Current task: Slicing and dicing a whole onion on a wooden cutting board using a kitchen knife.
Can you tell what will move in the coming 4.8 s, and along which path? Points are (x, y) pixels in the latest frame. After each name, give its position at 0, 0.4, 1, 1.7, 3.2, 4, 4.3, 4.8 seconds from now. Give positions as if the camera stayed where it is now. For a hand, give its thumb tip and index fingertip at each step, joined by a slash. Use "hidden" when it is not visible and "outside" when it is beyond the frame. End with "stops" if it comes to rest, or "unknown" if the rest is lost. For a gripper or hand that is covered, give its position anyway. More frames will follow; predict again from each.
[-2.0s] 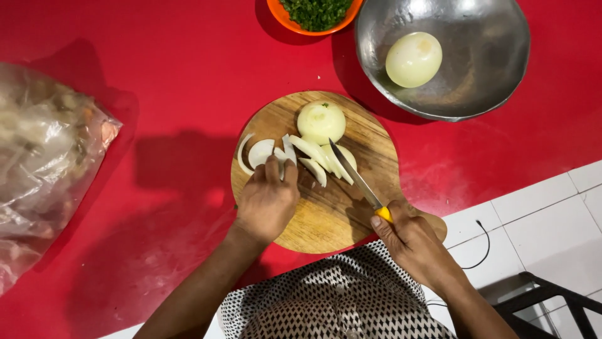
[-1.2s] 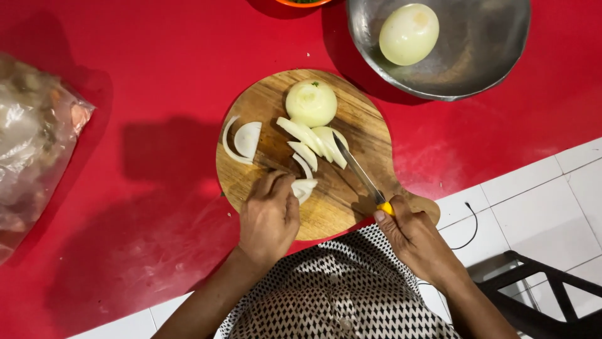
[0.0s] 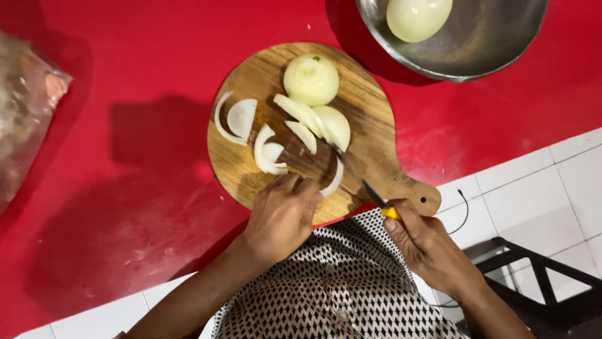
yellow-handled kitchen knife: (367, 188) (347, 206) (343, 186) (378, 185) (347, 194) (347, 194) (337, 184) (344, 195)
single outer onion strip: (335, 179) (326, 169) (328, 162) (333, 155) (322, 170) stops
left hand: (309, 200)/(311, 197) (314, 198)/(307, 184) (318, 185)/(312, 185) (311, 177)/(326, 166) (318, 188)/(322, 175) (319, 184)/(321, 178) (319, 182)/(322, 177) (317, 180)/(320, 179)
right hand: (385, 223)/(383, 216) (373, 237)/(380, 231) (362, 213)/(365, 217) (390, 219)/(396, 227) (363, 227)/(381, 220) (363, 224)/(375, 215) (353, 215)/(366, 211) (359, 227)/(376, 225)

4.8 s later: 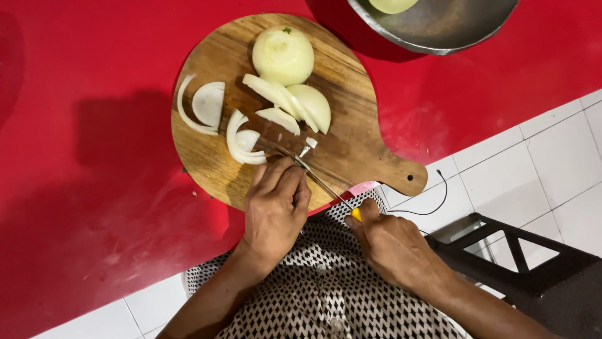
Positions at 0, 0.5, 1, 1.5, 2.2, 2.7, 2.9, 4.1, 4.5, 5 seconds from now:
yellow-handled kitchen knife: (329, 190) (333, 179) (312, 184) (331, 180) (335, 194) (332, 170) (334, 188) (332, 181) (327, 192) (317, 180)
single outer onion strip: (299, 164) (299, 170) (296, 167) (296, 176) (300, 173) (304, 170) (291, 179) (297, 170) stops
left hand: (297, 175)/(301, 174) (298, 178)/(299, 173) (298, 177)/(301, 176) (291, 187)/(294, 178) (303, 174)/(303, 170) (300, 175)/(303, 171) (287, 196)/(286, 185) (294, 189)/(298, 177) (297, 188)/(298, 178) (291, 188)/(295, 181)
right hand: (348, 224)/(365, 220) (349, 215)/(369, 206) (337, 214)/(348, 204) (348, 205)/(353, 207) (351, 225)/(369, 220) (357, 201)/(367, 195) (353, 213)/(362, 209) (349, 214)/(363, 203) (347, 218)/(364, 213) (339, 202)/(354, 193)

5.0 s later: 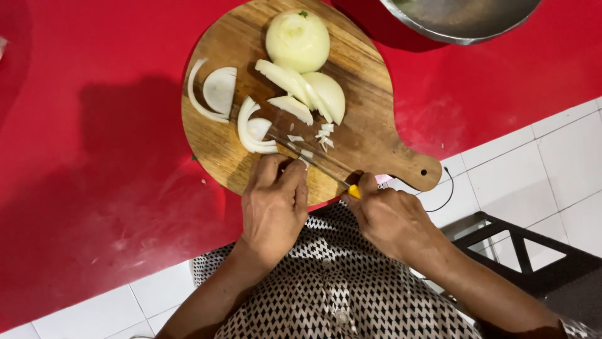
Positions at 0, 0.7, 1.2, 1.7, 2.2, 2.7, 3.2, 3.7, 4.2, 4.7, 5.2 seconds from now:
yellow-handled kitchen knife: (325, 171) (324, 176) (338, 179) (322, 174) (336, 178) (345, 181) (343, 186) (331, 196) (341, 179) (346, 169) (351, 165)
single outer onion strip: (305, 159) (302, 161) (299, 162) (298, 162) (298, 163) (295, 170) (296, 169) (294, 161) (293, 170) hidden hidden
curved onion slice layers: (245, 129) (245, 129) (245, 129) (245, 129) (245, 129) (245, 129) (245, 129) (245, 129) (245, 129) (255, 122) (251, 126)
half-moon inner onion piece: (259, 128) (259, 128) (259, 128) (259, 128) (259, 128) (259, 128) (259, 128) (259, 128) (259, 128) (262, 131) (256, 143)
left hand: (299, 178)/(304, 172) (297, 184)/(301, 171) (292, 171)/(297, 162) (292, 177)/(299, 164) (303, 167)/(292, 159) (289, 174)/(287, 159) (296, 185)/(290, 168) (293, 171)/(291, 174) (276, 187)/(283, 167) (256, 143)/(241, 125) (231, 140)/(231, 123)
right hand: (348, 195)/(362, 186) (349, 205)/(362, 195) (358, 210)/(366, 201) (338, 204)/(352, 190) (350, 210)/(369, 209) (360, 218)/(376, 214) (360, 219)/(379, 212) (354, 228)/(367, 228) (358, 214)/(370, 214) (363, 202)/(381, 200) (367, 200)/(381, 194)

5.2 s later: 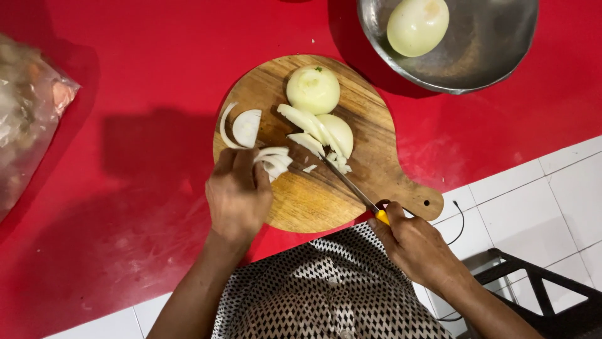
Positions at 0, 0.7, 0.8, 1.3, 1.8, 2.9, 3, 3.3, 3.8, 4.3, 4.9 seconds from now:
yellow-handled kitchen knife: (357, 192) (334, 211) (334, 211) (331, 204) (359, 199) (337, 193) (341, 195) (346, 199) (347, 193) (330, 196) (337, 205)
curved onion slice layers: (272, 155) (315, 179) (315, 180) (320, 176) (320, 176) (327, 173) (327, 172) (326, 174) (321, 177) hidden hidden
left hand: (254, 167)/(255, 153) (301, 192)/(294, 195) (301, 192)/(295, 194) (288, 202)/(287, 204) (288, 156)/(288, 139) (317, 185)/(320, 179) (315, 184)/(321, 177) (315, 182)/(319, 181) (305, 190)/(316, 177) (311, 185)/(317, 184) (310, 187)/(312, 189)
right hand: (371, 223)/(384, 219) (355, 247)/(365, 240) (354, 244)/(365, 237) (348, 233)/(355, 222) (373, 233)/(387, 237) (356, 226)/(366, 227) (355, 226)/(369, 221) (360, 232)/(375, 225) (360, 223)/(374, 220) (360, 230)/(339, 221) (353, 235)/(363, 230)

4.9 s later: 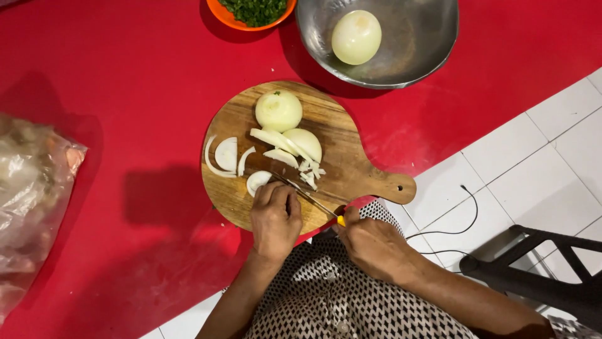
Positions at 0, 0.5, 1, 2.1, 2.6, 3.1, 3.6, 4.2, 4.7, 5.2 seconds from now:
yellow-handled kitchen knife: (318, 204) (318, 200) (313, 200) (327, 197) (326, 204) (328, 202) (332, 193) (321, 192) (315, 195) (317, 196)
orange bowl of chopped herbs: (251, 9) (251, 9) (251, 9) (251, 9) outside (168, 74) (139, 86) stops
half-moon inner onion piece: (258, 182) (258, 182) (258, 182) (258, 182) (258, 182) (258, 182) (258, 182) (278, 182) (286, 179) (285, 180)
left hand: (291, 192)/(293, 193) (288, 196)/(291, 194) (287, 194)/(290, 194) (269, 172)/(274, 153) (244, 30)/(245, 22) (165, 109)/(162, 109) (213, 176)/(211, 171) (280, 191)/(270, 177) (287, 193)/(278, 175) (284, 190)/(279, 175)
right hand: (335, 228)/(346, 223) (330, 228)/(348, 224) (326, 228)/(339, 223) (345, 218)/(357, 216) (345, 221)/(348, 213) (347, 219)/(353, 211) (354, 214)/(366, 216) (342, 220)/(351, 215) (336, 226)/(342, 223) (334, 222)/(337, 221)

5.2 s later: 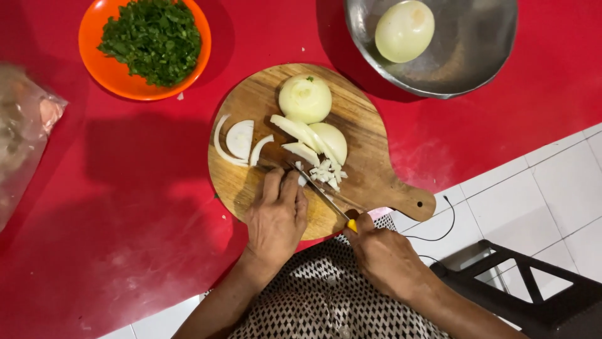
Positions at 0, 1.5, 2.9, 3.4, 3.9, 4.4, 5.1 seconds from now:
yellow-handled kitchen knife: (329, 201) (322, 198) (318, 200) (327, 197) (335, 188) (341, 197) (334, 206)
half-moon inner onion piece: (301, 180) (298, 183) (292, 190) (293, 189) (292, 188) (302, 173) hidden
left hand: (298, 191)/(296, 174) (299, 190)/(292, 174) (294, 194)/(290, 181) (294, 193)/(289, 181) (293, 194)/(289, 179) (298, 182)/(296, 173) (300, 186)/(292, 191)
right hand: (345, 232)/(346, 229) (337, 232)/(350, 228) (341, 241)/(351, 231) (344, 232)/(356, 225) (352, 226)/(363, 222) (359, 234)/(373, 227) (352, 241)/(364, 234)

